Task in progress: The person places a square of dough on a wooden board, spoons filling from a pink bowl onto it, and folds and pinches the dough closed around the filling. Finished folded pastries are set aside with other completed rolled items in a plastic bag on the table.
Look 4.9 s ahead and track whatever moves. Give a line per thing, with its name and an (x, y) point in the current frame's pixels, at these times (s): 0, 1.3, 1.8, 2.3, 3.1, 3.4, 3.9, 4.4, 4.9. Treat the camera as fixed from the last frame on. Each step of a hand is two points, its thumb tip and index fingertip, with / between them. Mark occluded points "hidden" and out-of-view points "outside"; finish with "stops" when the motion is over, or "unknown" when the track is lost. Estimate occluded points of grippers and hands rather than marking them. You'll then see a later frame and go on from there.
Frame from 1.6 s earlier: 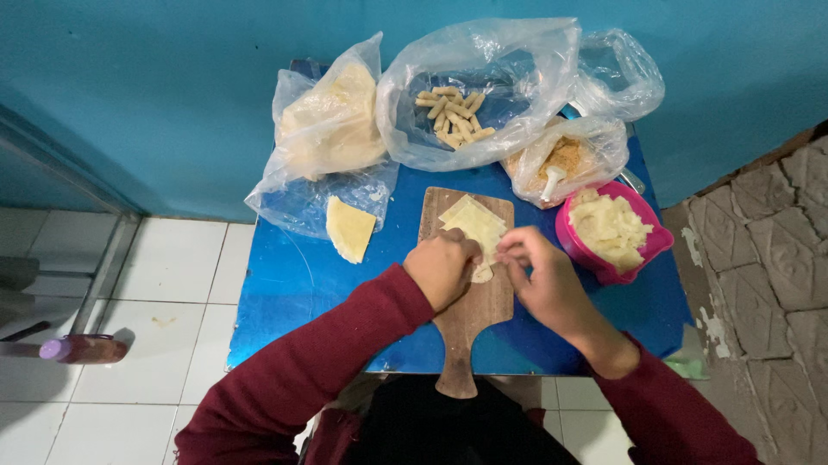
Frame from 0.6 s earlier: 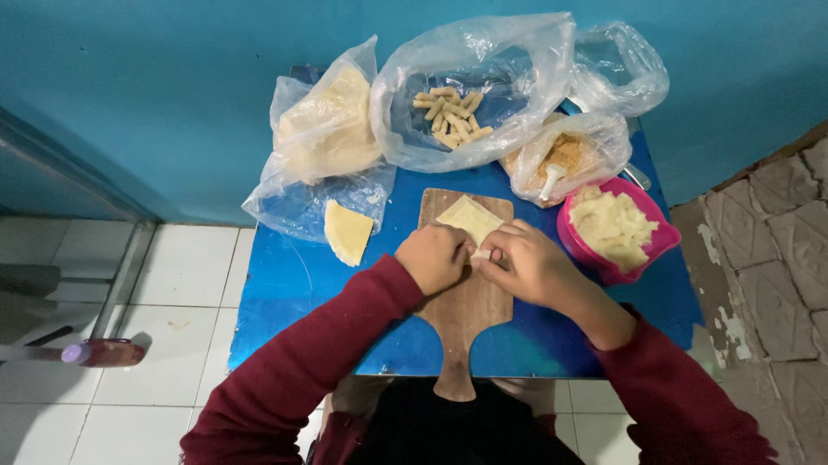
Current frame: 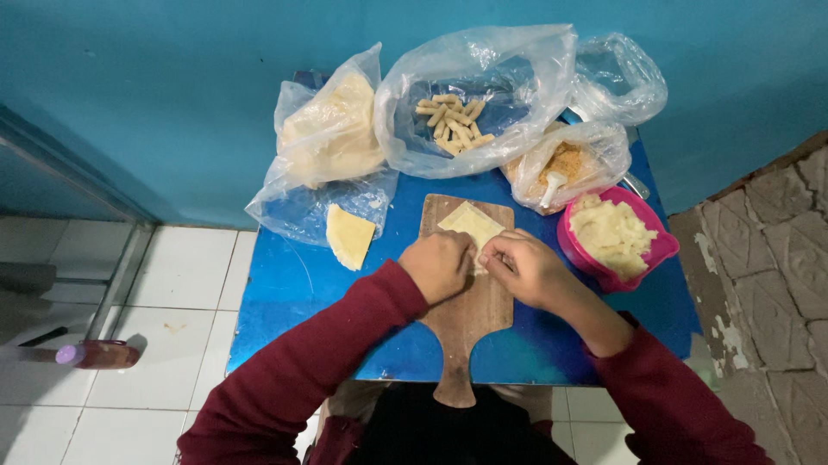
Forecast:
pale yellow dough wrapper: (476, 256) (473, 254) (471, 247) (469, 242) (476, 234) (475, 230) (471, 228) (476, 228) hidden
left hand: (470, 255)/(465, 253) (463, 258)/(463, 252) (464, 253)/(460, 244) (459, 240)/(458, 240) (469, 242)/(482, 218) (466, 230)/(473, 223) (468, 232)/(476, 228) (468, 234)/(476, 221) (458, 182)/(458, 164)
right hand: (480, 263)/(487, 261) (482, 257)/(482, 250) (480, 250)/(483, 245) (480, 248)/(473, 243) (493, 232)/(492, 217) (482, 242)/(485, 221) (486, 238)/(481, 219) (482, 242)/(489, 214) (525, 213)/(529, 181)

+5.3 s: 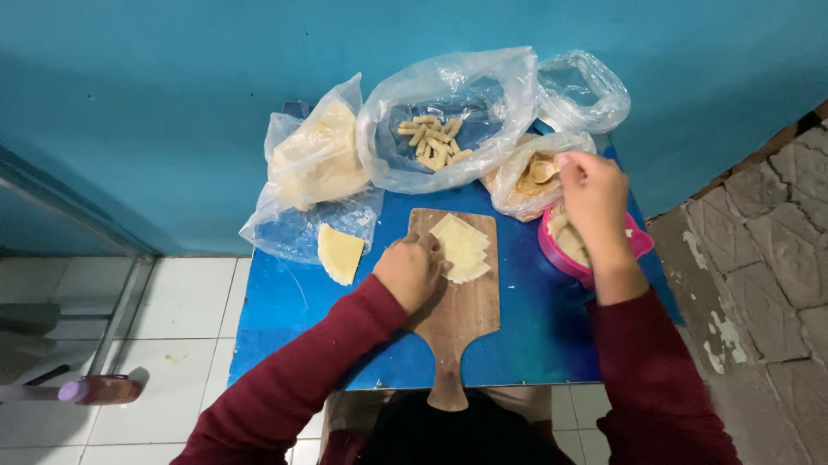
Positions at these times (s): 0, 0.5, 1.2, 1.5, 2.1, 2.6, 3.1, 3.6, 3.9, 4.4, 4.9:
white plastic spoon: (551, 169) (545, 166) (571, 169) (539, 207) (474, 279) (543, 180) stops
left hand: (445, 266)/(433, 250) (450, 265)/(436, 253) (449, 267)/(436, 254) (449, 265)/(443, 256) (444, 267)/(436, 257) (453, 263)/(452, 256) (460, 259)/(465, 242) (453, 268)/(464, 252) (455, 267)/(461, 263) (460, 259)/(456, 260) (459, 250)/(452, 251)
right hand: (562, 157)/(564, 155) (549, 169)/(547, 165) (613, 151)/(601, 153) (587, 195)/(574, 195) (502, 310)/(488, 300) (547, 196)/(541, 175) (487, 268)/(496, 263) (484, 259)/(487, 250) (478, 282)/(473, 268) (480, 269)/(481, 259) (495, 272)/(482, 264)

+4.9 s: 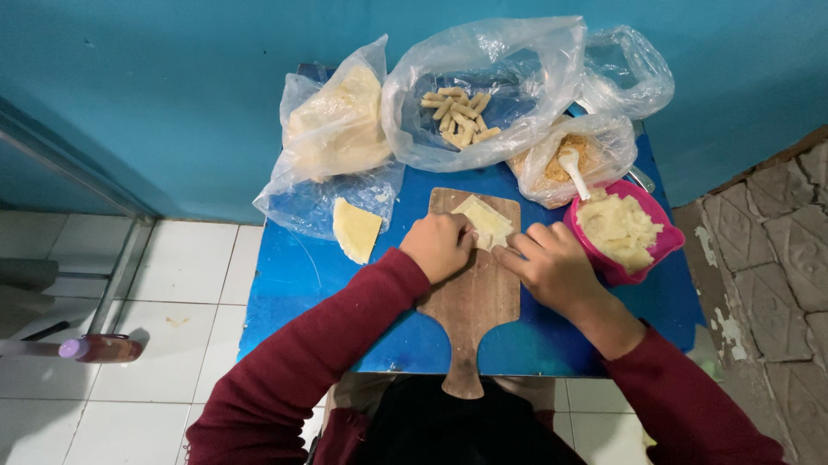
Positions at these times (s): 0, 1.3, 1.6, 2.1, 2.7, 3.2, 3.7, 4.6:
pale yellow dough wrapper: (488, 238) (483, 242) (479, 237) (478, 234) (474, 226) (473, 210) (478, 225) hidden
left hand: (474, 233)/(466, 234) (468, 246)/(468, 238) (463, 234)/(466, 233) (466, 239)/(466, 231) (463, 226)/(461, 223) (462, 227)/(456, 207) (474, 234)/(472, 218) (458, 227)/(440, 203)
right hand: (512, 259)/(499, 250) (482, 249)/(485, 241) (483, 238)/(485, 236) (482, 243)/(486, 235) (485, 234)/(479, 225) (489, 213)/(483, 194) (493, 216)/(486, 206) (566, 189)/(572, 173)

